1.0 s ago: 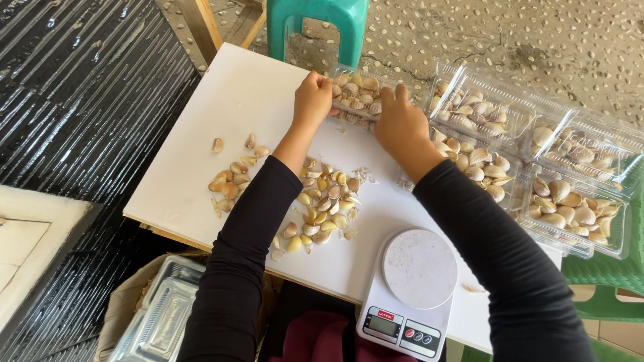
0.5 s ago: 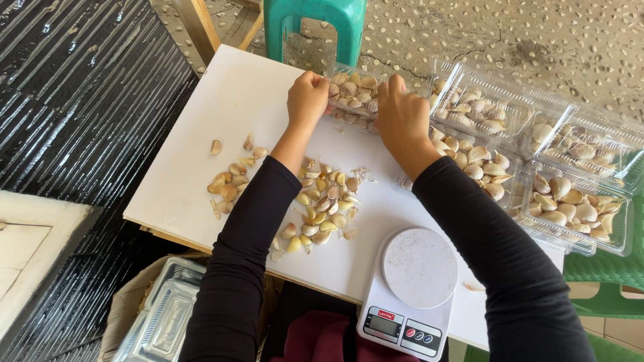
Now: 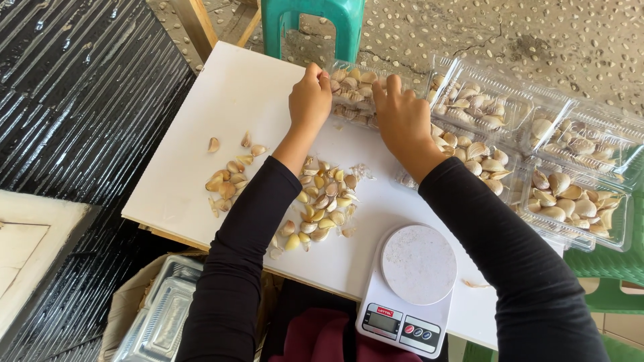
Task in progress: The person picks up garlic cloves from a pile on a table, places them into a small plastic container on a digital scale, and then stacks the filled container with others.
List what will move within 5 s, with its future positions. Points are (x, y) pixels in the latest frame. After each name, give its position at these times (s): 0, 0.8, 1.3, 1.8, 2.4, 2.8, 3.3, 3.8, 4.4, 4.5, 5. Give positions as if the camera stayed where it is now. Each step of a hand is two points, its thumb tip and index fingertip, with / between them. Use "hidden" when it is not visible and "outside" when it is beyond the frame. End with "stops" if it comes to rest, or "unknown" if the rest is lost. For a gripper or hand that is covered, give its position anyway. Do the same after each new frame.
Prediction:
left hand: (323, 74)/(322, 82) (328, 82)/(325, 97) (324, 80)/(326, 106) (332, 95)/(330, 96) (330, 97)/(330, 96) (330, 98)/(330, 98) (331, 98)/(331, 98) (321, 71)/(327, 87) (327, 84)/(324, 93) (327, 85)/(324, 93) (322, 81)/(319, 90)
right hand: (394, 111)/(383, 82) (388, 108)/(382, 108) (385, 110)/(380, 108) (384, 108)/(381, 104) (383, 106)/(379, 105) (383, 104)/(378, 104) (385, 106)/(379, 107) (383, 110)/(379, 107) (385, 111)/(379, 107) (385, 110)/(378, 108) (387, 114)/(384, 106)

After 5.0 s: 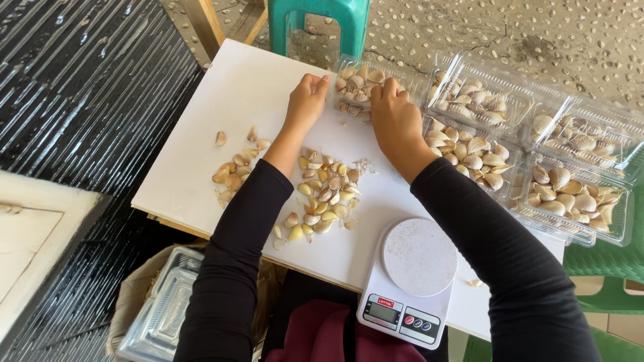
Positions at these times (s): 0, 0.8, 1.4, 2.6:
empty clear plastic clamshell container: (171, 310) (171, 310) (186, 329) (162, 335)
left hand: (327, 77)/(323, 86) (218, 327)/(216, 294) (233, 353)/(226, 340) outside/(164, 360)
right hand: (390, 108)/(387, 101) (316, 338)/(312, 310) (235, 350)/(227, 345) (248, 350)/(223, 349)

